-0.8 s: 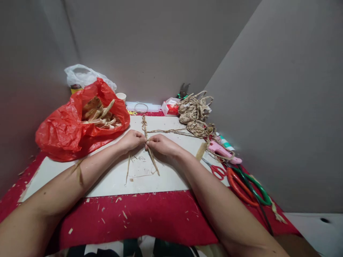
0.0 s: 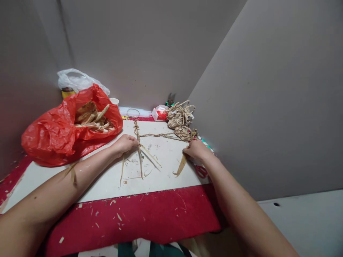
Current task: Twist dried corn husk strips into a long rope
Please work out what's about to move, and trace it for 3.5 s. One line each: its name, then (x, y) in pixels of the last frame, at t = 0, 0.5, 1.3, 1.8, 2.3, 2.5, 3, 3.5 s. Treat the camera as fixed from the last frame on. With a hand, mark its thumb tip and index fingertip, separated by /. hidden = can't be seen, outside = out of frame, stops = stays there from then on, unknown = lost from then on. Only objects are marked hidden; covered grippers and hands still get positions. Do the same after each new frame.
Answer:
wide dried corn husk strip: (182, 163) (165, 166) (129, 170) (126, 177) (124, 177) (132, 172) (135, 169) (135, 169)
right hand: (187, 151)/(188, 151) (162, 146)/(165, 146) (136, 152)/(140, 154) (135, 155)/(138, 158) (137, 154)/(138, 159) (140, 152)/(141, 156) (145, 149)/(147, 151) (140, 150)/(143, 153)

